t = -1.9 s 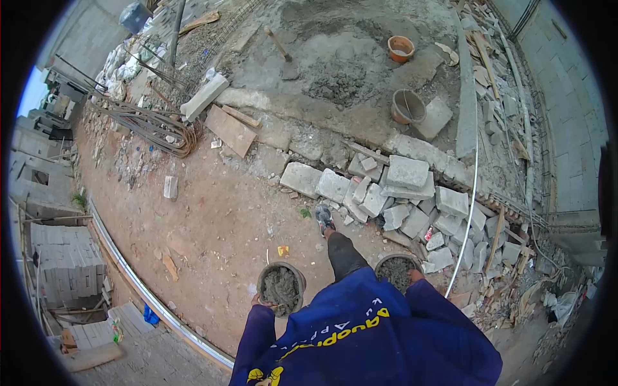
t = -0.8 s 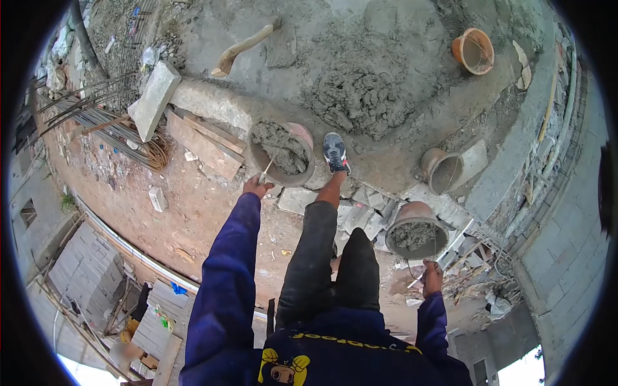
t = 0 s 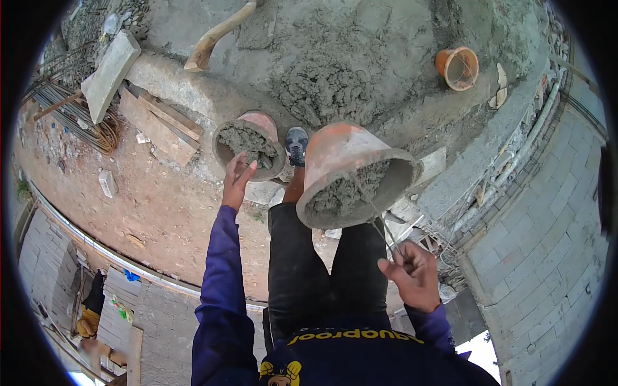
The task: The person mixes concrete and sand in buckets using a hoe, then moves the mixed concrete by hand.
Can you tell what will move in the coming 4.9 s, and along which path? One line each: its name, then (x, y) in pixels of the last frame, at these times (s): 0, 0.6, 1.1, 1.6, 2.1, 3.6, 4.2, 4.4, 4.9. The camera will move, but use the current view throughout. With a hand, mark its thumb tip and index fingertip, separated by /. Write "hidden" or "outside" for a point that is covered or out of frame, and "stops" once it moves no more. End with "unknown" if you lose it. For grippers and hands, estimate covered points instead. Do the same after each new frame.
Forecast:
faded orange cement-coated bucket: (353, 177) (352, 129) (365, 117) (383, 107) (436, 94) (457, 161) (428, 177) (428, 177) (456, 159)
dirty tan bucket: (402, 170) (402, 170) (402, 170) (402, 170) (402, 170) (402, 170) (402, 170) (402, 170) (444, 151)
left hand: (259, 167)/(245, 152) (314, 117)/(322, 116) (355, 100)/(358, 101) (372, 99)/(364, 104) (455, 90)/(442, 77) (444, 124)/(432, 123) (429, 138)/(421, 137) (423, 135)/(415, 133) (425, 141)/(417, 140)
right hand: (382, 263)/(405, 270) (398, 142)/(407, 152) (399, 116)/(389, 127) (414, 121)/(400, 131) (456, 110)/(452, 118) (477, 181)/(471, 180) (423, 195)/(422, 200) (405, 192)/(392, 195) (457, 174)/(454, 174)

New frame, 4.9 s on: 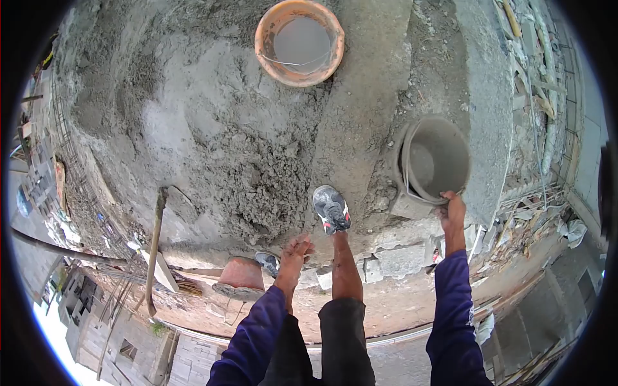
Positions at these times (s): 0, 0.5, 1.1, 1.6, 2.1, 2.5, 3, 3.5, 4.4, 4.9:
faded orange cement-coated bucket: (436, 159) (460, 97) stops
red plastic bucket: (240, 279) (240, 279) (240, 279) (225, 308) (235, 356) (261, 320) (279, 230) (251, 264) (259, 253) (390, 209)
dirty tan bucket: (410, 162) (434, 89) stops
left hand: (307, 239)/(308, 236) (275, 286)/(279, 281) (229, 317)/(225, 320) (225, 353)/(218, 358) outside outside/(228, 381) (220, 261)/(235, 258) (211, 298)/(221, 289) (230, 311)/(228, 301) (422, 289)/(429, 270)
right hand: (445, 193)/(443, 191) (376, 174)/(381, 166) (244, 294)/(247, 287) (261, 297)/(271, 290) (223, 313)/(219, 315) (239, 296)/(233, 290) (257, 234)/(268, 225) (226, 272)/(241, 267) (290, 232)/(293, 218) (459, 266)/(448, 240)

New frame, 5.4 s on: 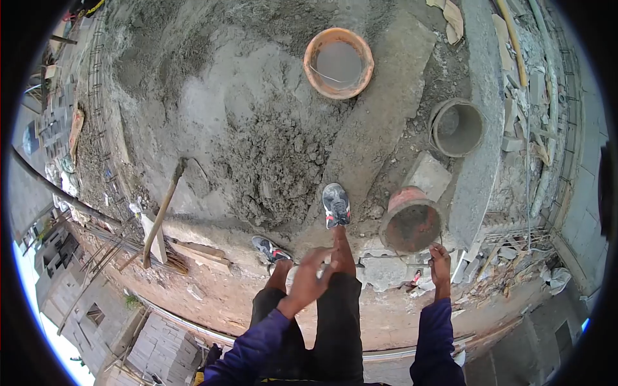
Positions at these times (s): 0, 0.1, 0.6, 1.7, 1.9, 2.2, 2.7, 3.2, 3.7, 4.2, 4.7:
orange water bucket: (338, 63) (338, 63) (338, 63) (406, 99) (408, 99) (408, 100) (366, 109) stops
hoe with wooden handle: (162, 207) (162, 207) (162, 207) (162, 207) (162, 207) (162, 207) (194, 210) (224, 189) (224, 164) (193, 149) (204, 131)
left hand: (332, 266)/(331, 251) (281, 257)/(278, 248) (291, 281)/(291, 276) (235, 287)/(231, 281) (204, 285)/(200, 281) (137, 268)/(138, 270) (175, 258)/(177, 252) (238, 274)/(232, 267) (224, 237)/(220, 233) (190, 218)/(186, 214) (190, 197)/(191, 192)
right hand: (431, 249)/(432, 244) (427, 248)/(430, 244) (338, 91)/(338, 68) (433, 112)/(442, 109) (434, 129)/(438, 113) (428, 145)/(433, 124) (179, 229)/(195, 225) (192, 221)/(194, 219) (187, 192)/(190, 190) (153, 184)/(156, 181) (166, 163)/(175, 156)

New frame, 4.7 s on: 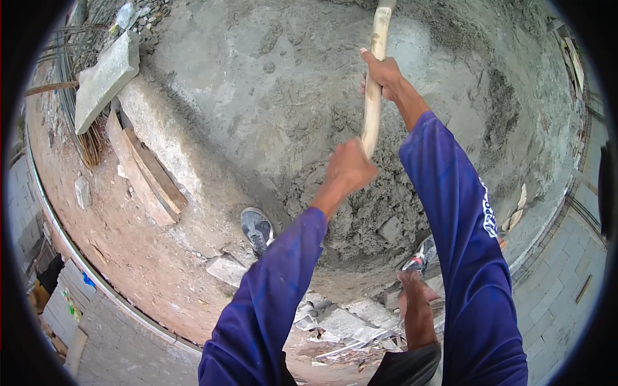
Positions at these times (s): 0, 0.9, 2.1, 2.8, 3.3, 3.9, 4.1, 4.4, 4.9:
hoe with wooden handle: (375, 77) (390, 81) (396, 235) (235, 48) (303, 147) (392, 256) (400, 253) (305, 101) (333, 115)
left hand: (365, 167)/(358, 154) (362, 210)/(355, 194) (359, 356)/(353, 348) (229, 138)/(223, 133) (336, 280)/(328, 268) (379, 371)/(372, 364) (370, 372)/(363, 366) (302, 232)/(289, 223) (360, 238)/(351, 227)
right hand: (361, 52)/(370, 65) (384, 53)/(390, 50) (370, 248)/(377, 240) (194, 62)/(206, 68) (254, 140)/(269, 134) (373, 272)/(382, 267) (372, 277)/(384, 266) (269, 74)/(279, 77) (306, 103)/(324, 103)

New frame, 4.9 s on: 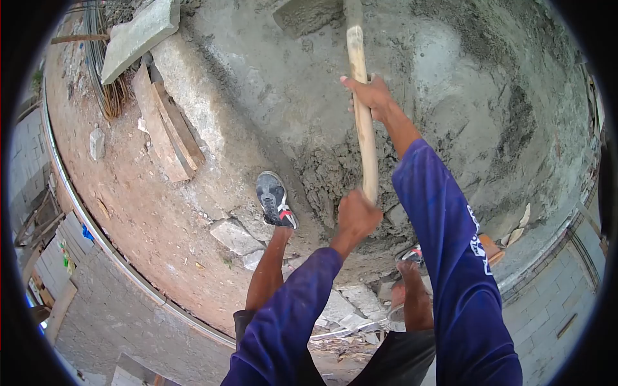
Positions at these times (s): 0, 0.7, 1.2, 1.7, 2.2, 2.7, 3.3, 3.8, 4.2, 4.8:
hoe with wooden handle: (361, 96) (408, 251) (307, 153) (359, 224) (416, 254) (413, 236) (499, 247) (505, 232) (509, 212) (493, 129)
left hand: (373, 207)/(366, 197) (375, 364)/(371, 356) (325, 274)/(316, 270) (382, 330)/(378, 325) (378, 363)/(375, 359) (377, 339)/(368, 338) (407, 347)/(395, 336) (525, 282)/(521, 261) (540, 250)/(535, 227) (463, 10)/(462, 8)
right hand: (342, 78)/(357, 82) (390, 266)/(397, 266) (288, 138)/(296, 139) (352, 225)/(357, 220) (407, 285)/(412, 272) (411, 215)/(411, 215) (489, 242)/(489, 243) (485, 207)/(478, 208) (486, 190)/(480, 191) (474, 134)/(474, 139)

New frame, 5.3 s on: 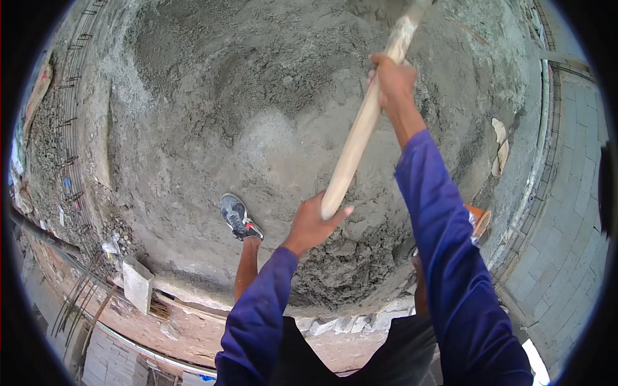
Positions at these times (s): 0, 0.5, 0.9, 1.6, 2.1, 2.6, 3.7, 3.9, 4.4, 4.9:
hoe with wooden handle: (375, 101) (369, 170) (385, 208) (351, 174) (348, 201) (312, 151) (294, 183) (344, 245) (454, 153) (438, 168)
left hand: (348, 211)/(332, 205) (392, 286)/(379, 301) (358, 322)/(350, 323) (357, 288)/(346, 284) (334, 311)/(326, 309) (335, 271)/(325, 265) (336, 293)/(328, 286) (364, 345)/(355, 332) (413, 235)/(407, 229) (434, 259)/(423, 269)
right hand: (371, 59)/(376, 62) (359, 164)/(363, 163) (367, 230)/(371, 231) (341, 170)/(343, 174) (326, 214)/(330, 213) (303, 150)/(306, 153) (284, 188)/(289, 189) (334, 259)/(338, 254) (461, 133)/(461, 132) (427, 138)/(425, 137)

